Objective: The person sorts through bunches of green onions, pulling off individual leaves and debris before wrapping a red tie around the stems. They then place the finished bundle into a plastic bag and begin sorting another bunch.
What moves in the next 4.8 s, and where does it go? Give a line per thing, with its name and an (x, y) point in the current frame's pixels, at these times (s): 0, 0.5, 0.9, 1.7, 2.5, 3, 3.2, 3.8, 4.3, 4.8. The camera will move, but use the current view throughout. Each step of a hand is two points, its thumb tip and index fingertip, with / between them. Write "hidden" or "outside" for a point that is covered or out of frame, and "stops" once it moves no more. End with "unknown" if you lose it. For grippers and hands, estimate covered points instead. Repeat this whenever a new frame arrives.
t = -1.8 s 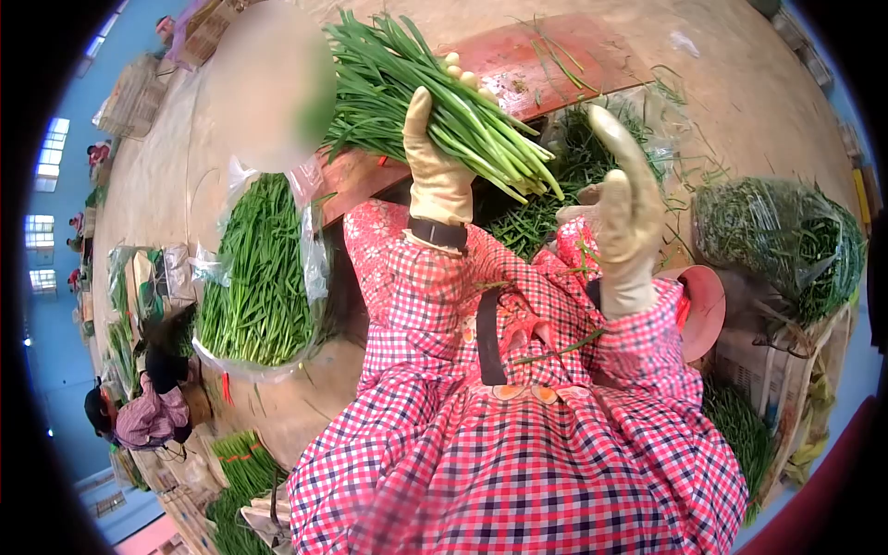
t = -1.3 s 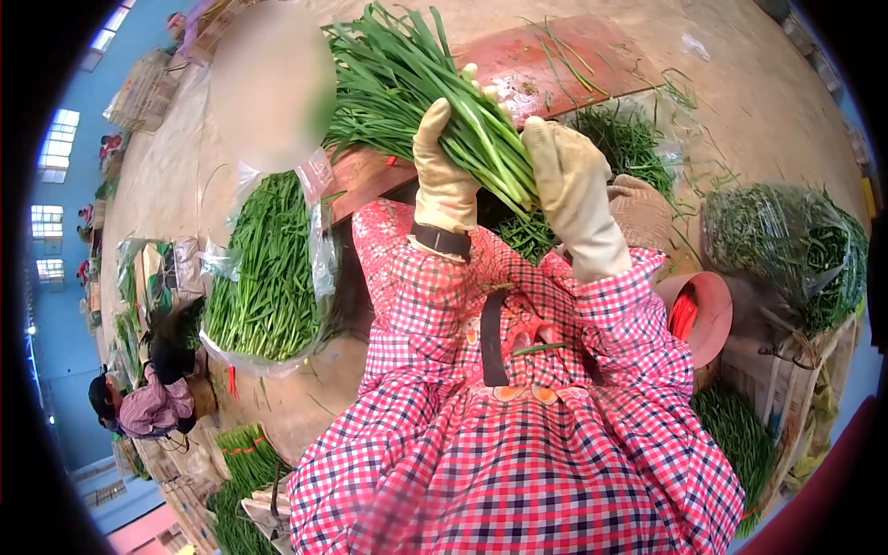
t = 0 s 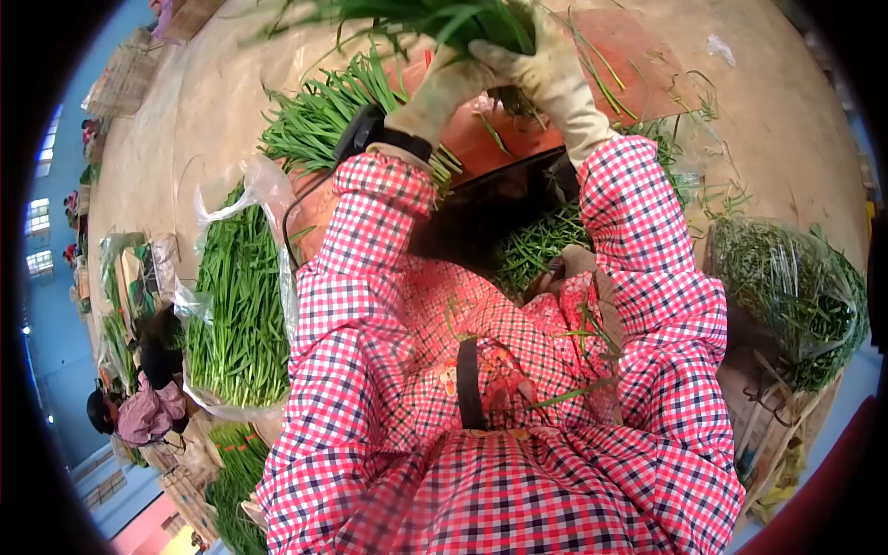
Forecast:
bunch of green onions: (479, 28) (489, 46) (444, 64) (317, 176) (306, 166) (316, 185) (320, 187) (287, 235) (355, 146) (348, 169)
left hand: (490, 24)/(509, 22) (490, 36)/(501, 21) (450, 58)/(465, 30) (315, 172)/(349, 93) (331, 166)/(353, 112) (292, 180)/(306, 121) (303, 178)/(313, 119) (330, 242)/(330, 209) (363, 158)/(373, 127) (325, 200)/(430, 132)
right hand: (472, 39)/(495, 7) (463, 10)/outside outside (468, 175)/(445, 143) (483, 203)/(463, 179) (548, 203)/(554, 179) (474, 267)/(540, 182) (414, 272)/(401, 222) (410, 217)/(413, 196) (420, 236)/(405, 229)

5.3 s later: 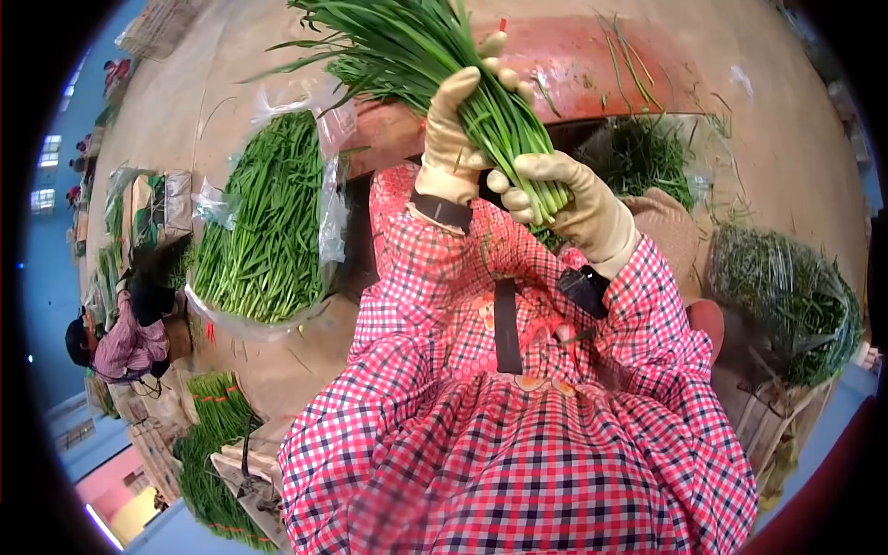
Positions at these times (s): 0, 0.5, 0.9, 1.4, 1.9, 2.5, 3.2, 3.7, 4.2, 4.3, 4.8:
bunch of green onions: (451, 76) (437, 69) (470, 18) (467, 46) (448, 67) (426, 68) (422, 67) (411, 69) (426, 61) stops
left hand: (464, 71)/(500, 43) (464, 62)/(477, 37) (478, 11)/outside (432, 37)/(436, 12) (393, 20)/outside (519, 84)/(521, 68) (516, 80)/(523, 73) (516, 84)/(524, 72) (520, 90)/(519, 84) (526, 92)/(528, 80) (522, 88)/(516, 87)
right hand: (527, 159)/(495, 166) (581, 158)/(615, 108) (512, 92)/(528, 50) (517, 105)/(530, 88) (526, 106)/(528, 89) (521, 111)/(520, 100) (464, 56)/(459, 45) (433, 56)/(422, 49) outside outside/(461, 1) outside

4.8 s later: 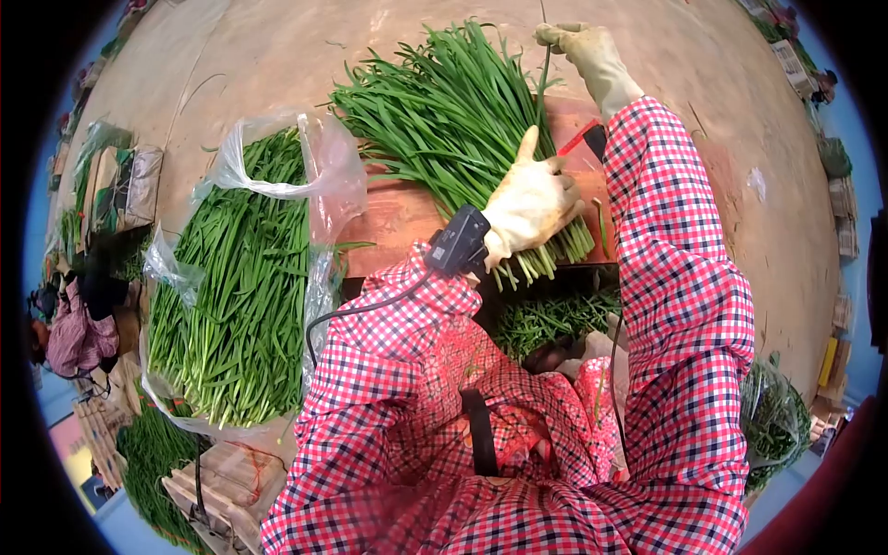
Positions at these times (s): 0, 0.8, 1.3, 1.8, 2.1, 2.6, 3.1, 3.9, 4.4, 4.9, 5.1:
bunch of green onions: (465, 136) (473, 146) (490, 141) (491, 145) (485, 146) (481, 149) (481, 141) (476, 127) (508, 152) (501, 135) (501, 135)
single thin green stalk: (544, 76) (589, 97) (603, 104) (627, 141) (644, 156) (716, 220) hidden hidden hidden hidden hidden
left hand: (573, 208)/(564, 201) (562, 209)/(568, 200) (565, 212)/(578, 203) (565, 209)/(574, 196) (564, 205)/(570, 188) (557, 197)/(565, 183) (534, 175)/(539, 160) (525, 154)/(524, 139) (574, 181)/(581, 161) (621, 156)/(622, 137) (633, 378)/(625, 355)
right hand: (536, 29)/(539, 37) (625, 48)/(613, 48) (646, 77)/(636, 70) (681, 126)/(671, 119) (693, 145)/(681, 135) (759, 226)/(752, 214) (775, 468)/(779, 456) (718, 498)/(721, 492) (734, 431)/(736, 422) (711, 312)/(706, 288) (665, 373)/(664, 330)

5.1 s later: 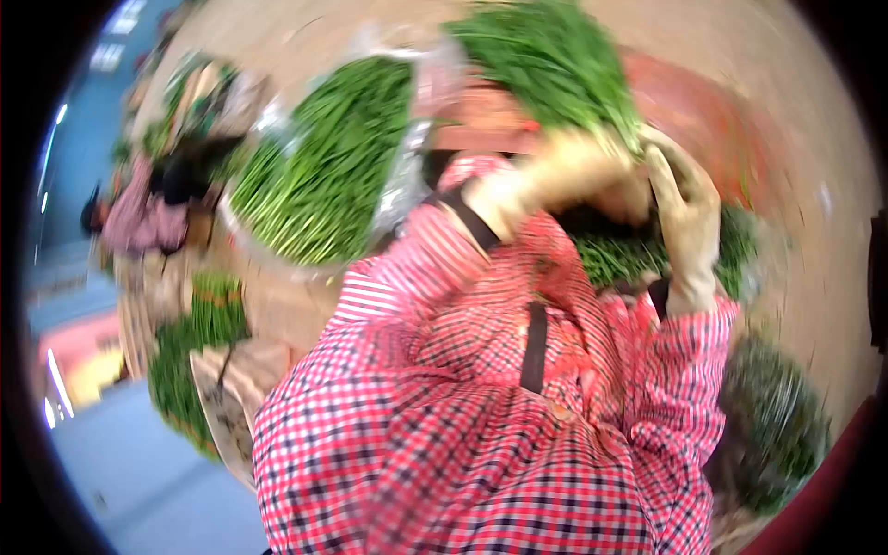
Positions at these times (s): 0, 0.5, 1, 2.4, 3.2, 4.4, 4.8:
bunch of green onions: hidden hidden hidden (399, 151) (407, 127) (379, 130) (389, 148)
left hand: (627, 187)/(626, 188) (431, 241)/(435, 223) (293, 190)/(288, 174) (398, 120)/(387, 104) (395, 114)/(396, 98) (385, 80)/(398, 85) (340, 63)/(377, 49)
right hand: (644, 161)/(643, 138) (491, 159)/(486, 135) (396, 107)/(394, 103) (416, 89)/(421, 86) (398, 67)/(432, 76) (382, 59)/(389, 57) (412, 78)/(411, 83)

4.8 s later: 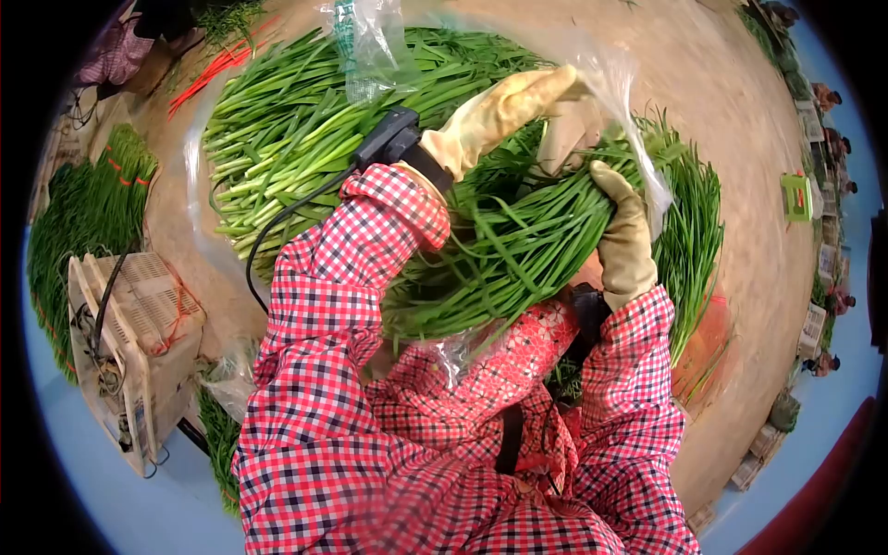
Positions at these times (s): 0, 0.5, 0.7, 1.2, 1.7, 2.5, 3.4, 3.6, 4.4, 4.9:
bunch of green onions: (527, 243) (568, 274) (592, 329) (647, 380) (639, 413) (642, 410) (644, 412) (649, 419) (655, 441) (681, 458)
loose green onion stalk: hidden hidden hidden hidden hidden hidden (506, 177) (612, 253) hidden hidden
left hand: (562, 70)/(589, 83) (555, 60)/(571, 75) (561, 106)/(563, 113) (528, 133)/(526, 142) (508, 151)/(496, 149) (515, 133)/(513, 140) (523, 97)/(521, 98) (623, 245)/(615, 242) (688, 383)/(682, 370) (680, 415)/(665, 447)
right hand: (601, 168)/(587, 163) (616, 267)/(605, 185) (742, 375)/(757, 317) (771, 430)/(782, 395) (743, 470)/(765, 431) (735, 448)/(750, 409) (725, 431)/(731, 397) (709, 409)/(715, 374) (697, 438)/(711, 418) (625, 475)/(637, 470)

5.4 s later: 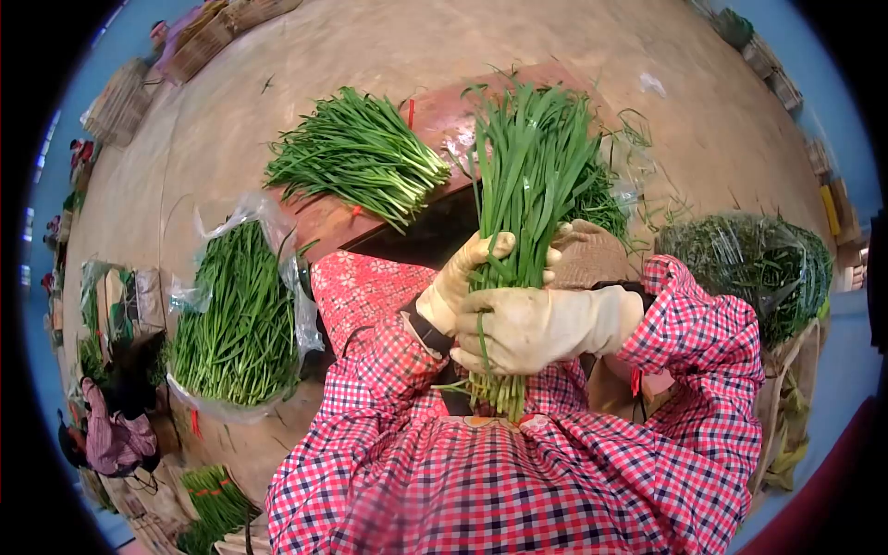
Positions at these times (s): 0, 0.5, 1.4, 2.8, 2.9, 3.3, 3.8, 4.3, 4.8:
bunch of green onions: (520, 229) (493, 160) (515, 36) (541, 30) (565, 34) (613, 167) (634, 293) (648, 266) (644, 278)
left hand: (503, 236)/(553, 231) (514, 209)/(522, 173) (517, 64)/(523, 58) (540, 97)/(517, 36) (542, 124)/(500, 40) (565, 249)/(556, 145) (546, 200)/(572, 221) (545, 252)/(579, 213) (550, 359)/(583, 279)
right hand: (490, 355)/(453, 338) (556, 287)/(567, 214) (505, 61)/(507, 45) (522, 20)/(527, 15) (537, 27)/(541, 22) (601, 159)/(582, 149) (687, 246)/(658, 238) (659, 241)/(633, 212) (670, 250)/(648, 226)

